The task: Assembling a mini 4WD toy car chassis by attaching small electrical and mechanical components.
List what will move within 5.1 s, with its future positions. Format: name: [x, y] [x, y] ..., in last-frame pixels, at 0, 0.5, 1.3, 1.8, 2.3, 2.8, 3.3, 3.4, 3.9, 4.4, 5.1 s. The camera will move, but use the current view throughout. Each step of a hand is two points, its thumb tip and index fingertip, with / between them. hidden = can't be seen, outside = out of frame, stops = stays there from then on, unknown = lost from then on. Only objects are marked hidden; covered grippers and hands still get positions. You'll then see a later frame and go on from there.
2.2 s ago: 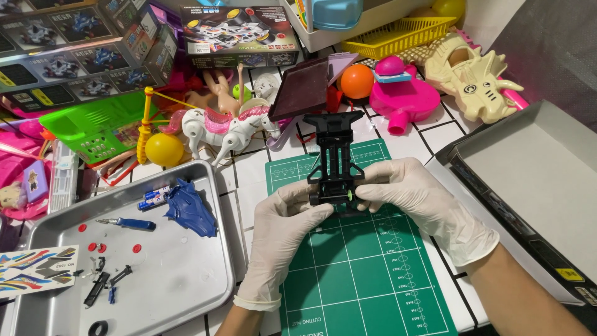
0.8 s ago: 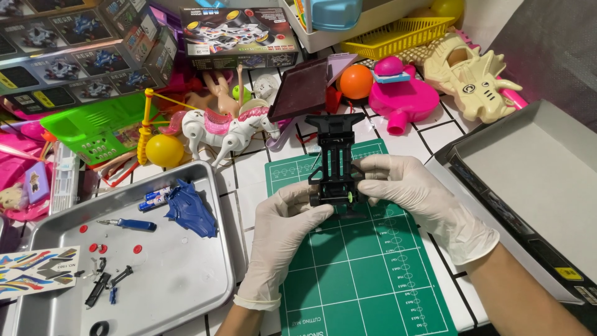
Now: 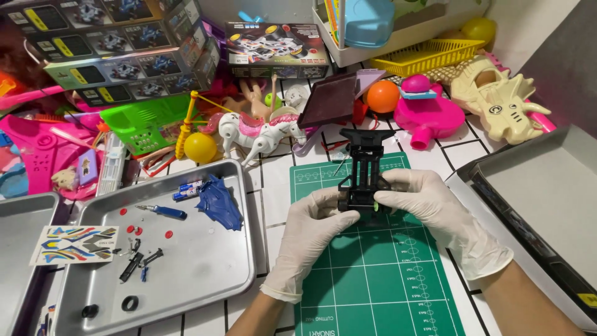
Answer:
black toy car chassis: [365, 175] [369, 169] [376, 160] [391, 147] [390, 145] [382, 153] [368, 158] [367, 158] [370, 162] [368, 170] [371, 169]
black rubber tire: [130, 303] [130, 303] [130, 303] [117, 294] [221, 241] [339, 181] [341, 185] [343, 186] [348, 193] [351, 204] [344, 199]
left hand: [369, 214]/[355, 191] [351, 202]/[345, 187] [274, 207]/[295, 190] [137, 296]/[131, 298] [142, 255]/[147, 230] [341, 189]/[343, 163] [343, 196]/[343, 174] [339, 193]/[343, 173] [341, 193]/[347, 182] [347, 201]/[351, 195] [340, 195]/[344, 189]
right hand: [371, 197]/[369, 184] [373, 188]/[370, 181] [386, 177]/[381, 163] [400, 162]/[401, 147] [399, 159]/[400, 142] [392, 164]/[390, 156] [381, 167]/[372, 156] [380, 167]/[371, 157] [382, 169]/[376, 158] [383, 172]/[379, 168] [382, 181]/[384, 193]

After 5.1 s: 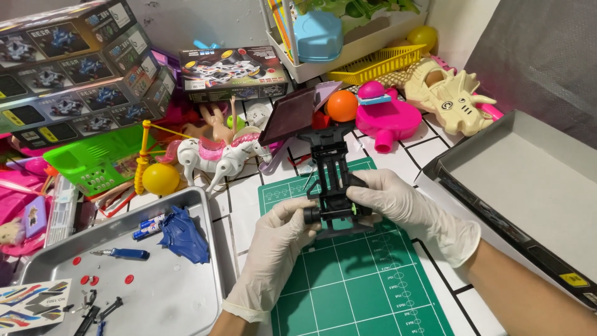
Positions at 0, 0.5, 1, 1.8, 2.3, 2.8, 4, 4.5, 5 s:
black toy car chassis: [334, 181] [336, 182] [337, 186] [337, 186] [335, 191] [334, 193] [314, 182] [346, 187] [352, 195]
black rubber tire: [311, 216] [319, 221] [322, 226] [322, 227] [324, 234] [324, 234] [290, 204] [306, 202] [310, 209]
left hand: [306, 212]/[311, 205] [312, 219]/[320, 208] [318, 222]/[321, 216] [314, 225]/[319, 210] [318, 232]/[323, 222] [321, 231]/[323, 214] [295, 206]/[294, 190] [343, 254]/[303, 177] [352, 263]/[308, 188]
right hand: [347, 192]/[352, 204] [350, 174]/[352, 205] [355, 179]/[360, 207] [358, 179]/[370, 203] [354, 186]/[365, 209] [353, 187]/[358, 218] [326, 227]/[317, 202] [337, 242]/[320, 183] [349, 253]/[345, 210]

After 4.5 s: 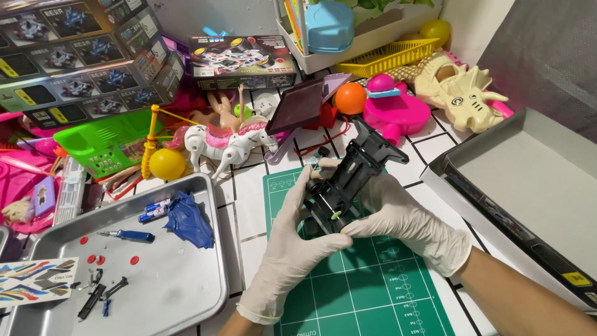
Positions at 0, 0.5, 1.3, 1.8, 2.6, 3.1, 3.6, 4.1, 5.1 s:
black toy car chassis: [352, 177] [357, 185] [364, 183] [365, 196] [366, 192] [352, 182] [336, 172] [331, 172] [326, 171]
black rubber tire: [313, 187] [319, 194] [317, 195] [318, 199] [318, 193] [311, 194] [306, 197] stops
left hand: [347, 242]/[309, 166] [355, 252]/[313, 177] [315, 211]/[311, 184] [317, 211]/[312, 194] [312, 206]/[308, 190] [314, 199]/[313, 184] [308, 197]/[306, 180] [316, 205]/[312, 186] [312, 207]/[306, 190]
right hand: [341, 231]/[326, 173] [352, 243]/[349, 200] [354, 243]/[345, 192] [347, 252]/[334, 193] [359, 235]/[340, 207] [333, 239]/[323, 203] [340, 222]/[328, 202] [339, 210]/[328, 193] [340, 206]/[336, 194]

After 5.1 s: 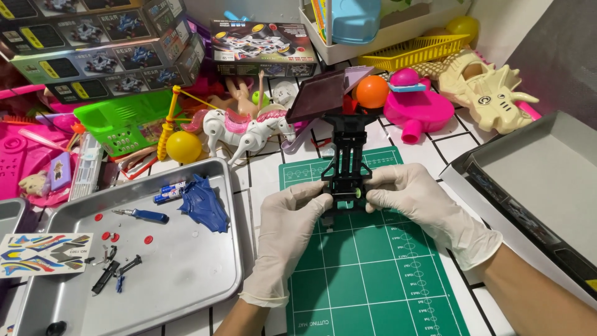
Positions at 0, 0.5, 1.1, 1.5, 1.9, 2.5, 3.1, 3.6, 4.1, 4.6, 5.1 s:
black toy car chassis: [348, 161] [344, 158] [344, 162] [341, 149] [339, 166] [331, 169] [325, 173] [326, 176] [340, 177] [371, 196] [361, 215]
black rubber tire: [326, 190] [326, 186] [326, 190] [324, 189] [323, 187] [317, 196] hidden hidden hidden [361, 223] [357, 238]
left hand: [333, 196]/[326, 179] [339, 196]/[331, 179] [338, 199]/[333, 184] [325, 181]/[323, 167] [330, 193]/[324, 176] [321, 178]/[312, 168] [335, 192]/[323, 174] [339, 199]/[326, 180] [342, 194]/[333, 178] [293, 171]/[296, 157] [243, 158]/[247, 145]
right hand: [360, 198]/[355, 185] [363, 187]/[359, 173] [363, 191]/[361, 176] [362, 185]/[358, 166] [362, 188]/[361, 165] [354, 191]/[351, 166] [358, 185]/[349, 182] [353, 193]/[348, 193] [362, 179]/[349, 164] [377, 191]/[373, 170] [371, 201]/[370, 194]

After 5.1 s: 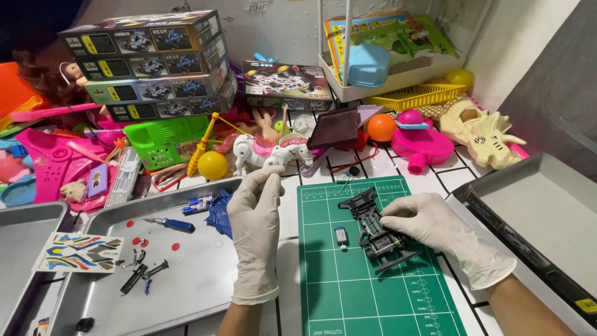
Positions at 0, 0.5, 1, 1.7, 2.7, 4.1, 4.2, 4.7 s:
left hand: [277, 175]/[281, 165] [277, 175]/[281, 165] [292, 183]/[300, 182] [109, 231]/[119, 220] [135, 249]/[137, 249] [129, 255]/[134, 244] [128, 257]/[134, 246] [118, 247]/[123, 240]
right hand: [382, 222]/[380, 216] [386, 210]/[380, 204] [372, 206]/[367, 183] [385, 192]/[376, 181] [385, 194]/[375, 183] stops

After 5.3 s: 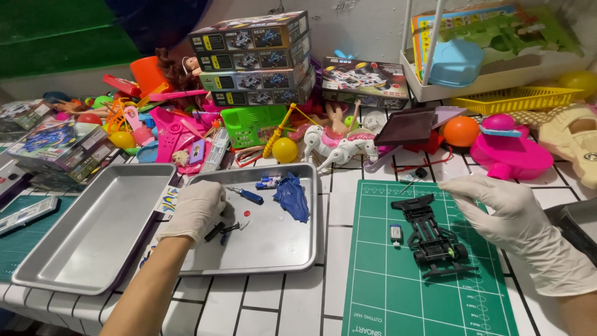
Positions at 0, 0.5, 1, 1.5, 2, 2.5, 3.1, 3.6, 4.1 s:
black toy car chassis: [428, 235] [428, 235] [428, 235] [428, 235] [428, 235] [428, 235] [429, 236] [427, 204] [399, 202]
black rubber tire: [421, 257] [421, 257] [421, 257] [421, 257] [421, 257] [421, 257] [423, 261] [412, 231] hidden
small metal battery contact: hidden hidden [426, 211] [426, 209] [431, 206] [447, 225] [447, 232] [446, 201] [413, 187]
small metal battery contact: hidden hidden [425, 211] [423, 209] [413, 207] [396, 234] [389, 241] [389, 241] hidden
left hand: [221, 206]/[218, 208] [283, 182]/[286, 182] [425, 206]/[426, 200] [423, 215]/[429, 212] [407, 210]/[415, 202] [396, 226]/[398, 217] [404, 207]/[401, 188] [398, 185]/[370, 159] [384, 180]/[414, 179]
right hand: [454, 199]/[444, 185] [436, 207]/[427, 190] [428, 215]/[424, 197] [431, 216]/[428, 200] [435, 208]/[432, 200] [451, 226]/[451, 227] [451, 232]/[447, 233] [446, 207]/[448, 204] [415, 193]/[413, 188]

